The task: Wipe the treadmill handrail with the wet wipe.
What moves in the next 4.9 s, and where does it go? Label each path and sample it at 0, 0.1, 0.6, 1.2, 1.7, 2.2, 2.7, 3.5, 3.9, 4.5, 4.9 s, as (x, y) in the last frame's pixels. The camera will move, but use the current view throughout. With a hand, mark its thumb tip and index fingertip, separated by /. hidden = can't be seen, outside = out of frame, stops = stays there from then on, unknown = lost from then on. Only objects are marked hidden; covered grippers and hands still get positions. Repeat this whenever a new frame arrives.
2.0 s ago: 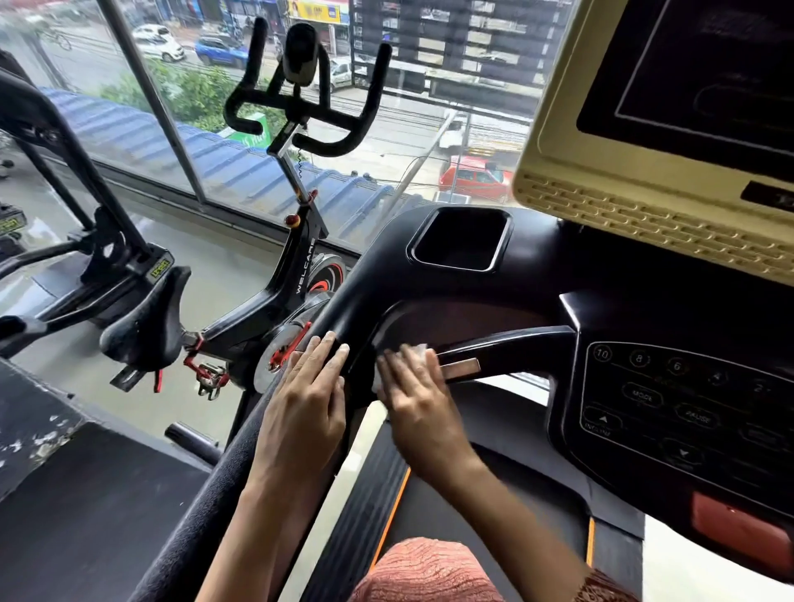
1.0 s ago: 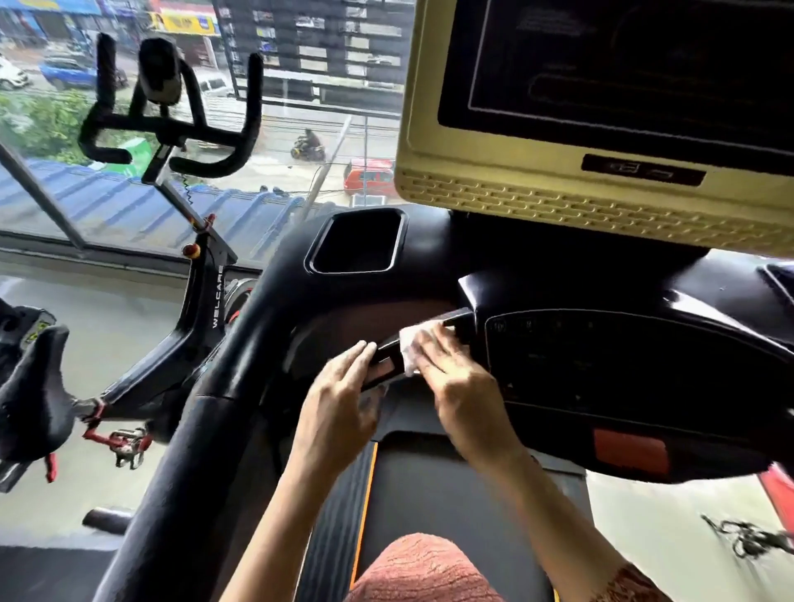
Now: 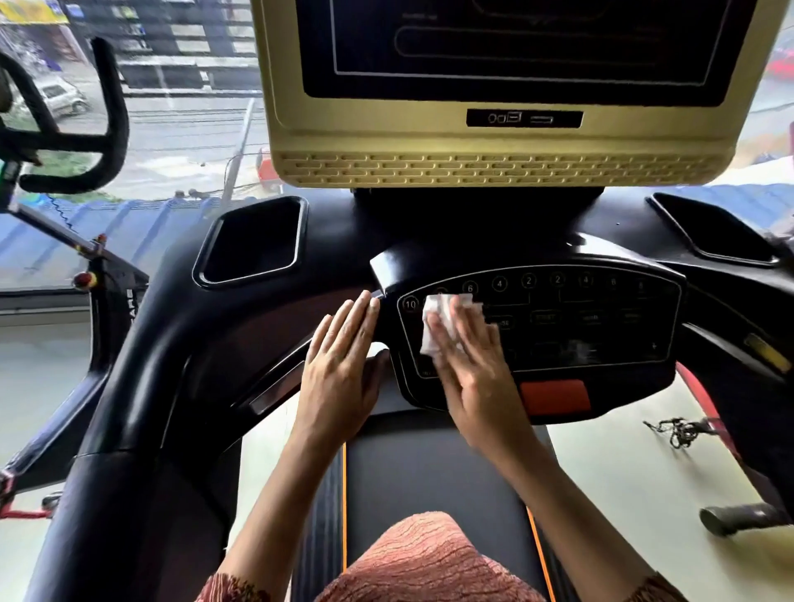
white wet wipe: (449, 324) (441, 354) (459, 327) (500, 320) (509, 279) (589, 258) (589, 310) (670, 276) (662, 298) (584, 389) (603, 372)
left hand: (378, 348)/(368, 298) (381, 347)/(369, 299) (391, 346)/(372, 295) (474, 360)/(452, 304) (474, 362)/(455, 305) (494, 347)/(480, 291) (519, 344)/(504, 288) (554, 344)/(539, 289) stops
right hand: (436, 352)/(433, 310) (436, 388)/(429, 345) (449, 357)/(453, 309) (495, 349)/(494, 303) (512, 300)/(510, 261) (583, 282)/(589, 246) (575, 329)/(571, 291) (658, 310)/(677, 278) (655, 317)/(671, 288) (588, 409)/(583, 367) (626, 377)/(619, 338)

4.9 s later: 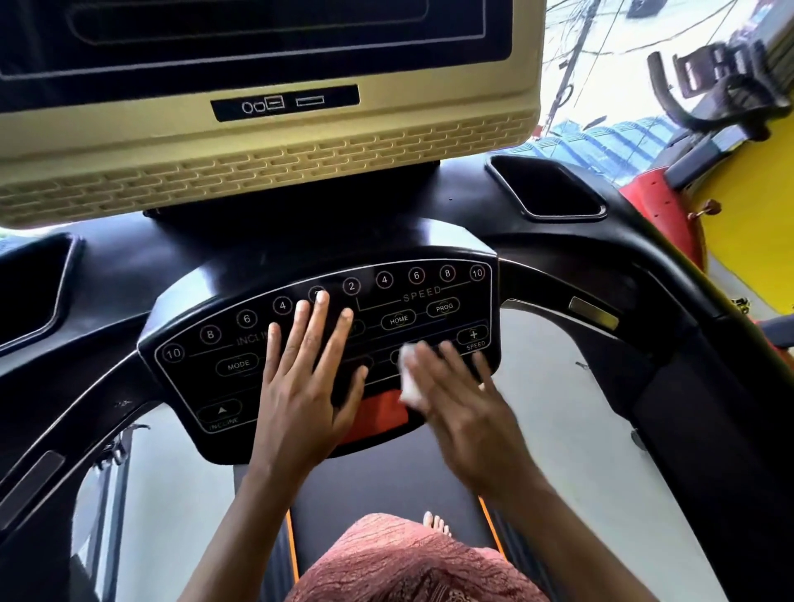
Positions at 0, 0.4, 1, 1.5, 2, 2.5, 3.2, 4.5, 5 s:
white wet wipe: (422, 376) (418, 305) (452, 374) (366, 358) (311, 359) (231, 380) (96, 396) (317, 437) (332, 425)
left hand: (359, 359)/(341, 305) (358, 359)/(341, 307) (357, 360)/(340, 308) (309, 379)/(288, 322) (256, 404)/(227, 348) (154, 426)/(89, 379) (119, 468)/(59, 417) (240, 445)/(220, 390) (283, 433)/(261, 382)
right hand: (443, 377)/(437, 334) (435, 319)/(431, 274) (456, 385)/(458, 340) (374, 379)/(355, 339) (330, 377)/(311, 334) (240, 405)/(216, 360) (138, 418)/(91, 382) (352, 447)/(305, 418) (331, 444)/(325, 400)

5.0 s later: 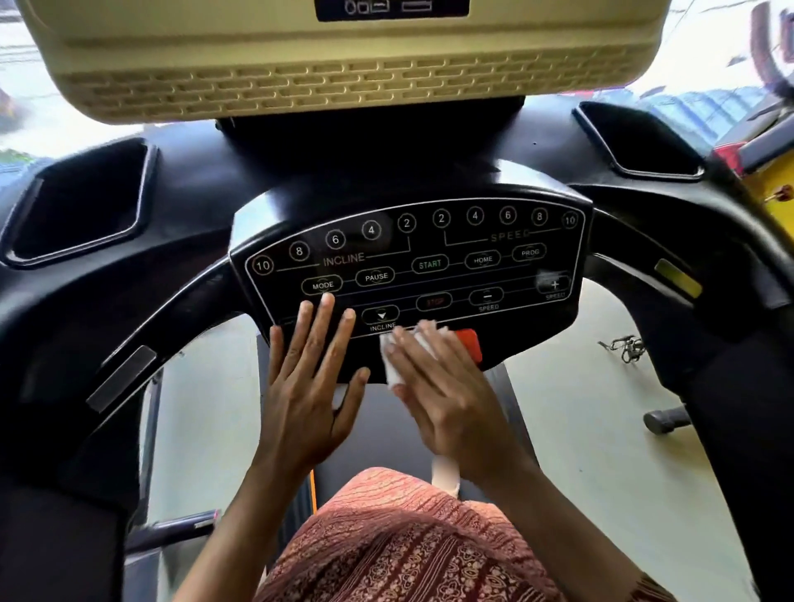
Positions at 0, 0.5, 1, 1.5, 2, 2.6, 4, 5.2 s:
white wet wipe: (407, 356) (486, 351) (520, 300) (420, 338) (440, 294) (458, 229) (283, 301) outside
left hand: (360, 358)/(342, 306) (370, 353)/(350, 301) (372, 351)/(351, 300) (366, 345)/(345, 295) (372, 322)/(353, 267) (427, 308)/(408, 250) (234, 351)/(179, 296) outside
right hand: (406, 374)/(401, 332) (482, 370)/(477, 328) (505, 333)/(513, 287) (420, 373)/(414, 338) (441, 324)/(431, 276) (468, 243)/(468, 194) (293, 322)/(274, 273) outside

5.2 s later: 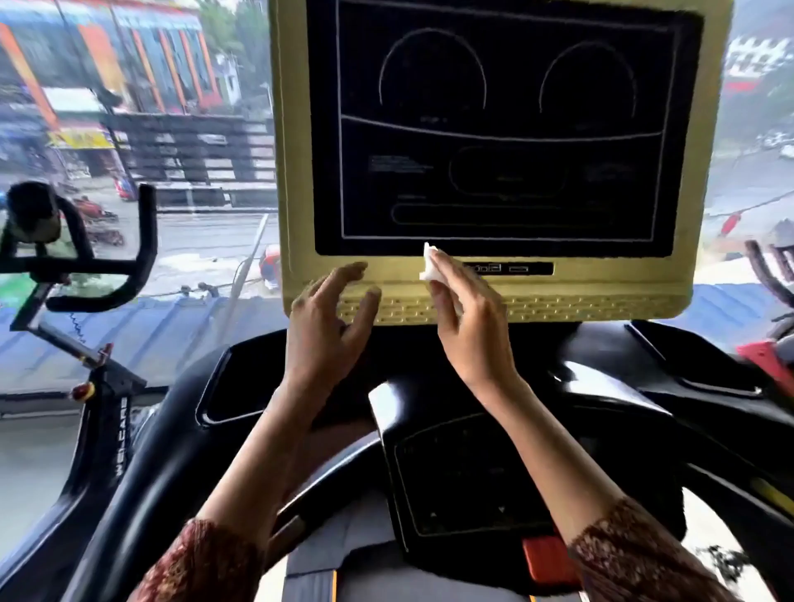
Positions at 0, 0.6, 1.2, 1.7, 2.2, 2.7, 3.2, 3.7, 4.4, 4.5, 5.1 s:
white wet wipe: (431, 263) (358, 8) outside outside outside outside outside (539, 47) (595, 8) (607, 10) (679, 14)
left hand: (375, 279)/(365, 259) (325, 42)/(317, 27) outside outside (303, 8)/outside (359, 12)/outside (439, 36)/outside (467, 56)/(451, 11) (561, 56)/(546, 13) (571, 57)/(556, 14) (583, 59)/(566, 17)
right hand: (435, 272)/(434, 241) (360, 21)/outside outside outside outside outside outside (522, 69)/(520, 32) (585, 18)/outside (601, 21)/outside (663, 20)/outside

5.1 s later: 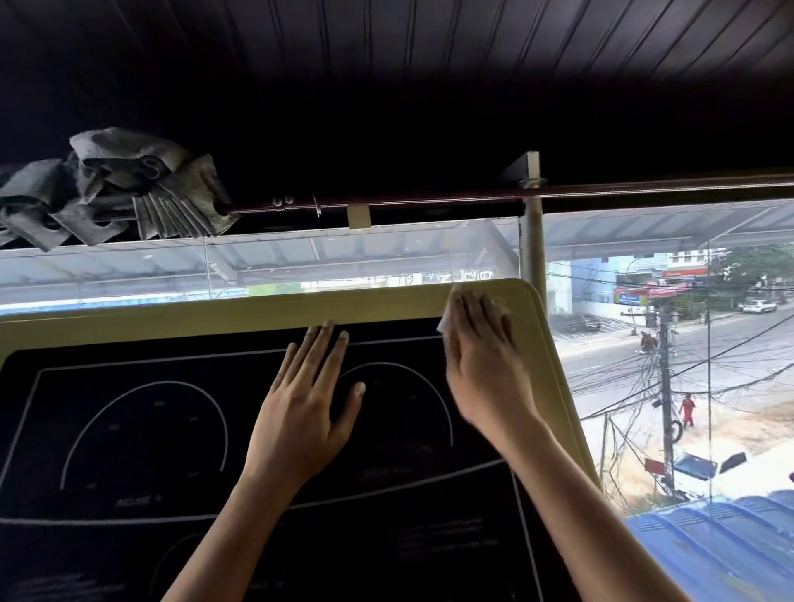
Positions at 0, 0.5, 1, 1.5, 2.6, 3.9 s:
white wet wipe: (469, 315) (411, 327) (534, 408) (517, 416) (470, 530) (500, 538)
left hand: (359, 379)/(339, 334) (382, 383)/(362, 337) (442, 402)/(421, 346) (442, 400)/(421, 348) (396, 480)/(374, 413) (401, 587)/(382, 509)
right hand: (449, 324)/(456, 284) (400, 340)/(399, 298) (517, 427)/(522, 376) (503, 443)/(503, 390) (449, 572)/(446, 499) (458, 588)/(465, 513)

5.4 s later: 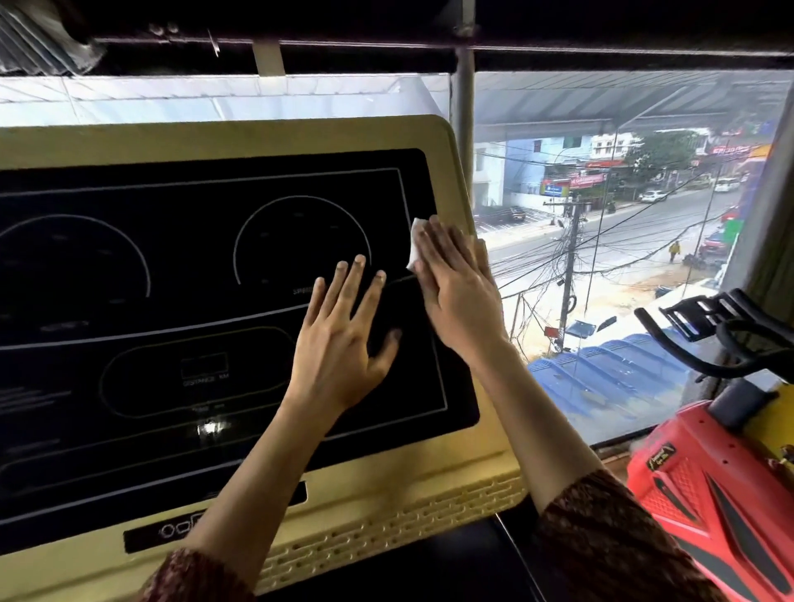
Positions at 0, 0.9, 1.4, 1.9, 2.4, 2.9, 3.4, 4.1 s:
white wet wipe: (435, 246) (481, 420) (457, 440) (424, 488) (445, 518) (367, 527) (274, 548) (310, 478)
left hand: (395, 327)/(372, 271) (390, 387)/(376, 338) (343, 494)/(329, 434) (344, 505)/(335, 443) (350, 512)/(340, 448) (265, 548)/(261, 483) outside/(119, 530) (132, 558)/(120, 487)
right hand: (421, 263)/(421, 225) (473, 438)/(481, 391) (442, 465)/(446, 415) (415, 516)/(392, 476) (466, 528)/(419, 501) (375, 542)/(332, 520) (289, 571)/(248, 530) (303, 489)/(308, 436)

